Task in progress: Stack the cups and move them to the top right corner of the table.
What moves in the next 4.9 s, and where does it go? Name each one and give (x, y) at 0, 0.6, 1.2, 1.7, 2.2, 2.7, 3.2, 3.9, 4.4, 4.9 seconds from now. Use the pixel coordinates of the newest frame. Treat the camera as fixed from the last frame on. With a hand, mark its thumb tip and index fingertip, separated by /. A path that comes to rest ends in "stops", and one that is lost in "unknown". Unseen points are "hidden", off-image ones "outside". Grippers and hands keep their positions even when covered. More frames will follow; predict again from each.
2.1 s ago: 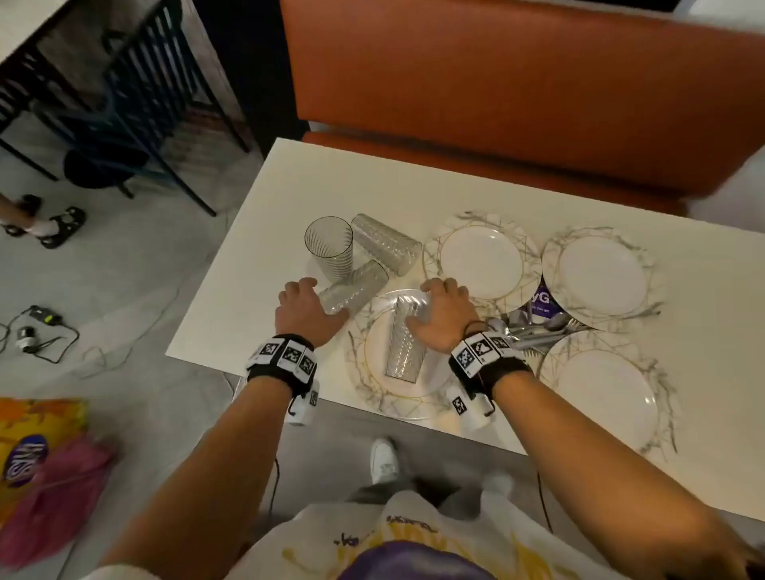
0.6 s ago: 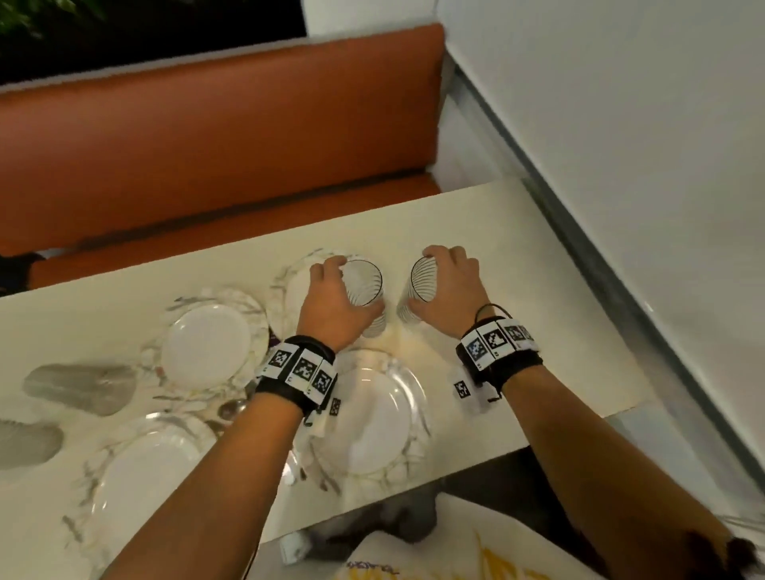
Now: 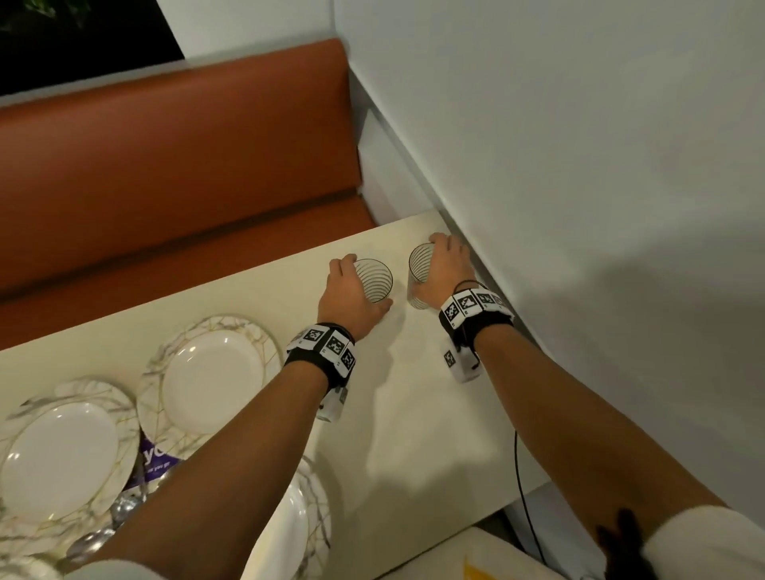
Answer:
clear ribbed cup: (373, 282) (405, 256) stops
clear ribbed cup: (422, 269) (435, 239) (445, 244) stops
clear ribbed cup: outside outside outside outside outside outside outside (366, 323) (414, 307) (419, 298)
clear ribbed cup: outside outside outside outside outside outside outside (422, 318) (458, 301) (464, 287)
left hand: (392, 302)/(353, 260) (424, 277)/(388, 232) (303, 315)/(292, 296) outside outside outside outside (377, 359)/(340, 312) (434, 336)/(392, 302) (446, 337)/(390, 296)
right hand: (411, 288)/(431, 243) (429, 263)/(449, 212) (332, 290)/(327, 273) outside outside outside outside (396, 347)/(438, 304) (439, 325)/(478, 285) (449, 319)/(491, 265)

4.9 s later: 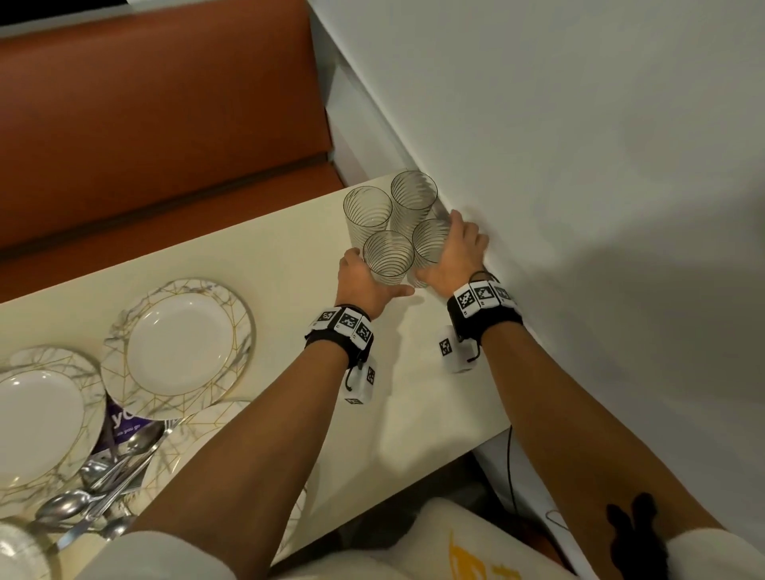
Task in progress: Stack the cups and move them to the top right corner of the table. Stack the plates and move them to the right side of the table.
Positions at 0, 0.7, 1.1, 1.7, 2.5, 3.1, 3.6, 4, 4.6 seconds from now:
clear ribbed cup: (388, 256) (411, 257) stops
clear ribbed cup: (432, 243) (451, 244) stops
white marbled plate: (197, 460) (197, 460) (197, 460) (206, 504) (64, 449) (37, 437) (21, 383) (32, 360) (63, 401)
white marbled plate: (178, 346) (178, 346) (178, 346) (178, 346) (178, 346) (198, 338) (218, 318) (230, 284) (126, 360)
left hand: (412, 289)/(358, 253) (189, 401)/(195, 396) (86, 494)/(106, 488) (122, 509)/(128, 503) outside/(14, 473) outside outside outside outside
right hand: (415, 271)/(456, 217) (254, 353)/(235, 346) (166, 453)/(152, 454) (242, 438)/(265, 401) (148, 381)/(156, 371) (230, 339)/(257, 315) (248, 291)/(259, 288) (259, 237)/(256, 236) (164, 319)/(170, 311)

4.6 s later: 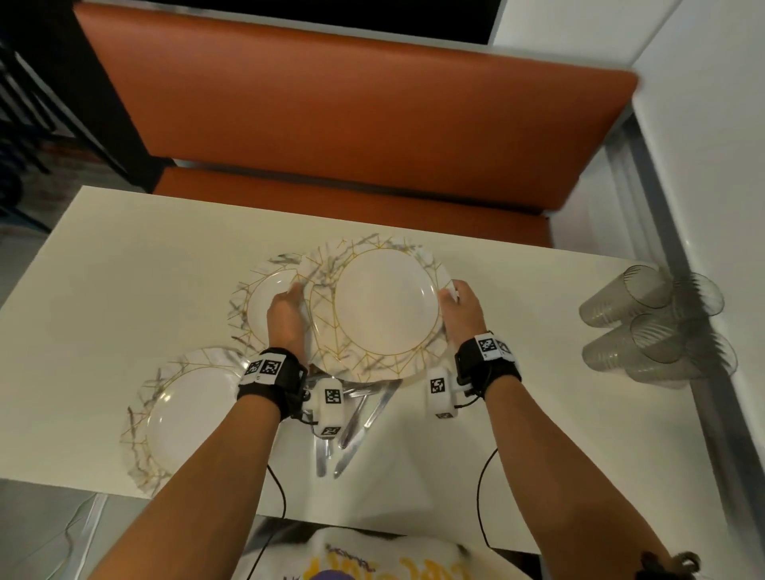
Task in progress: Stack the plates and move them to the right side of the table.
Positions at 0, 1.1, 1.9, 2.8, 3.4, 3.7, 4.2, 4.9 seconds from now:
white marbled plate: (385, 303) (195, 281) (215, 279) hidden hidden hidden hidden hidden
white marbled plate: (265, 306) (293, 309) (310, 284) (221, 288) (105, 313) (70, 315) (117, 296) hidden
white marbled plate: (191, 419) (191, 419) (191, 419) (191, 419) (188, 422) (186, 414) (235, 343) (245, 329)
left hand: (300, 284)/(305, 288) (139, 269)/(123, 261) (177, 266)/(165, 253) (180, 286)/(165, 269) (44, 322)/(11, 312) (8, 321)/outside (77, 279)/(56, 251) (184, 290)/(200, 278)
right hand: (444, 290)/(441, 286) (347, 312)/(356, 315) (382, 260)/(376, 259) (318, 292)/(319, 269) (223, 360)/(240, 354) (227, 357)/(237, 356) (291, 286)/(297, 284) (338, 326)/(345, 313)

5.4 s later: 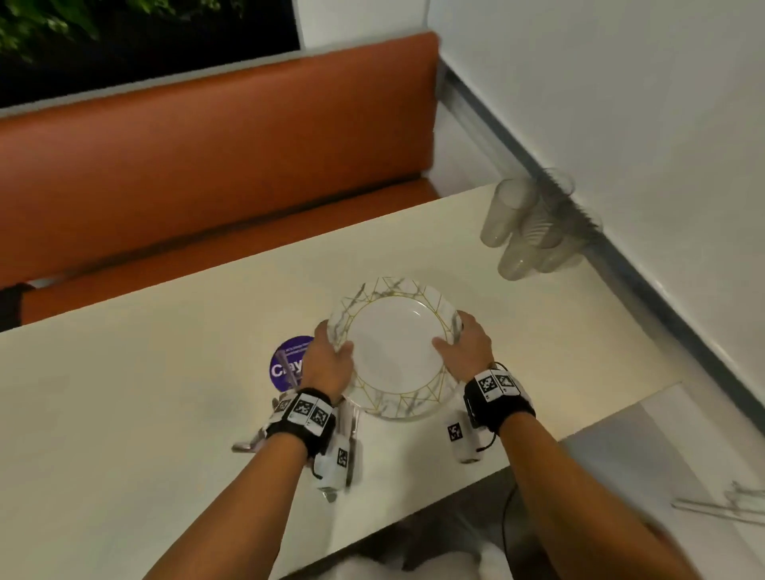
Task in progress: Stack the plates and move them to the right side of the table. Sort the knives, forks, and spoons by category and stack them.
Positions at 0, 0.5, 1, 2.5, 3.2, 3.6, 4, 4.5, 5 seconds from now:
white marbled plate: (396, 346) (514, 332) (550, 327) stops
silver table knife: (353, 448) (353, 448) (353, 448) (353, 448) (363, 386) (379, 403) (360, 352) (277, 345) (271, 357)
left hand: (348, 342)/(329, 321) (465, 328)/(442, 313) (503, 323)/(480, 316) (330, 423)/(313, 419) (329, 399)/(322, 407) (345, 387)/(344, 391) (349, 382)/(348, 374) (273, 345)/(241, 330) (274, 351)/(283, 339)
right hand: (433, 340)/(455, 317) (544, 336)/(564, 320) (582, 334)/(602, 312) (349, 402)/(366, 394) (358, 399)/(369, 394) (377, 375)/(385, 386) (367, 337)/(371, 333) (323, 352)/(323, 352) (322, 385)/(319, 387)

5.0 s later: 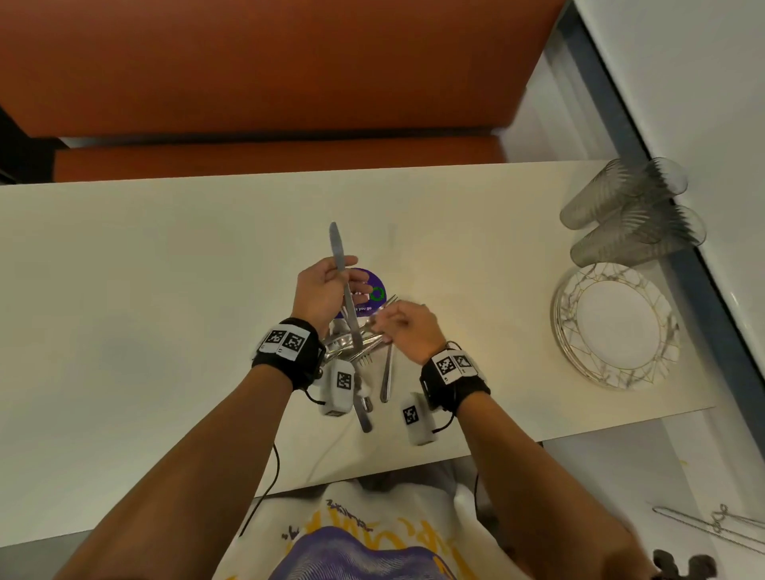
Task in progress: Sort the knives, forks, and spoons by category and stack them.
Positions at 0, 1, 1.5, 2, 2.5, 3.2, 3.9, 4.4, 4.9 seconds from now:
silver table knife: (344, 281) (362, 289) (360, 254) (371, 284) (360, 286) (328, 271) (275, 311) (259, 301) (281, 272)
silver table knife: (368, 329) (405, 306) (402, 282) (374, 274) (364, 275) hidden hidden hidden hidden
silver table knife: hidden hidden hidden hidden hidden hidden (324, 373) (311, 350) (312, 274)
left hand: (344, 276)/(354, 266) (365, 288)/(375, 280) (357, 267)/(371, 263) (366, 276)/(386, 268) (355, 277)/(380, 271) (317, 289)/(325, 304) (265, 342)/(282, 346) (250, 333)/(267, 336) (277, 293)/(296, 302)
right hand: (381, 322)/(377, 324) (434, 288)/(431, 282) (419, 243)/(412, 250) (387, 216)/(388, 225) (368, 227)/(379, 233) (347, 213)/(344, 222) (330, 365)/(326, 357) (323, 349)/(318, 343) (315, 253)/(319, 254)

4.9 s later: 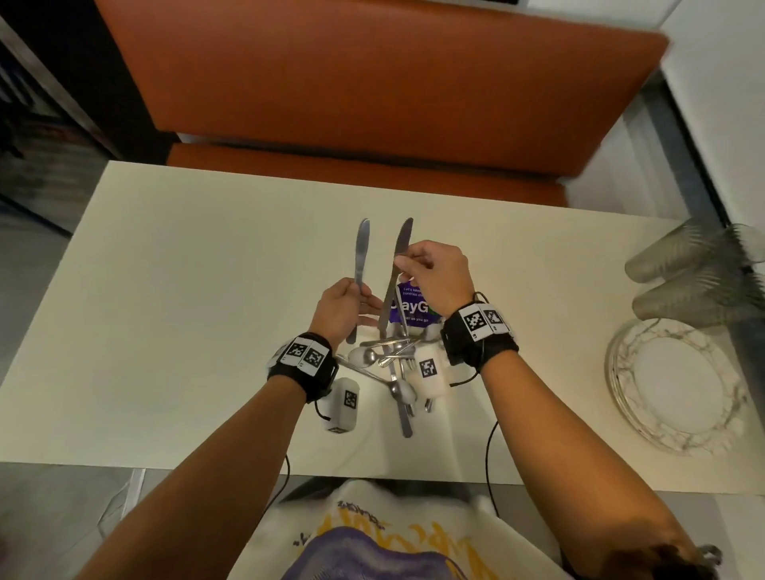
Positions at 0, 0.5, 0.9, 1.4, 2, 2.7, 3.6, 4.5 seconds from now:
silver table knife: (359, 270) (392, 288) (395, 291) (393, 287) (360, 273) (350, 284) (332, 283) (321, 270)
silver table knife: (400, 404) (400, 404) (400, 404) (400, 404) (400, 404) (400, 404) (368, 317) (347, 296)
left hand: (354, 288)/(369, 298) (386, 295)/(401, 307) (386, 298)/(401, 312) (383, 298)/(392, 314) (348, 299)/(354, 310) (341, 306)/(348, 320) (326, 304)/(328, 320) (316, 290)/(321, 304)
right hand: (399, 257)/(401, 258) (401, 267)/(406, 269) (425, 245)/(421, 236) (421, 243)/(417, 239) (383, 324)/(383, 314) (380, 340)/(400, 334) (365, 313)/(382, 308) (357, 313)/(365, 315)

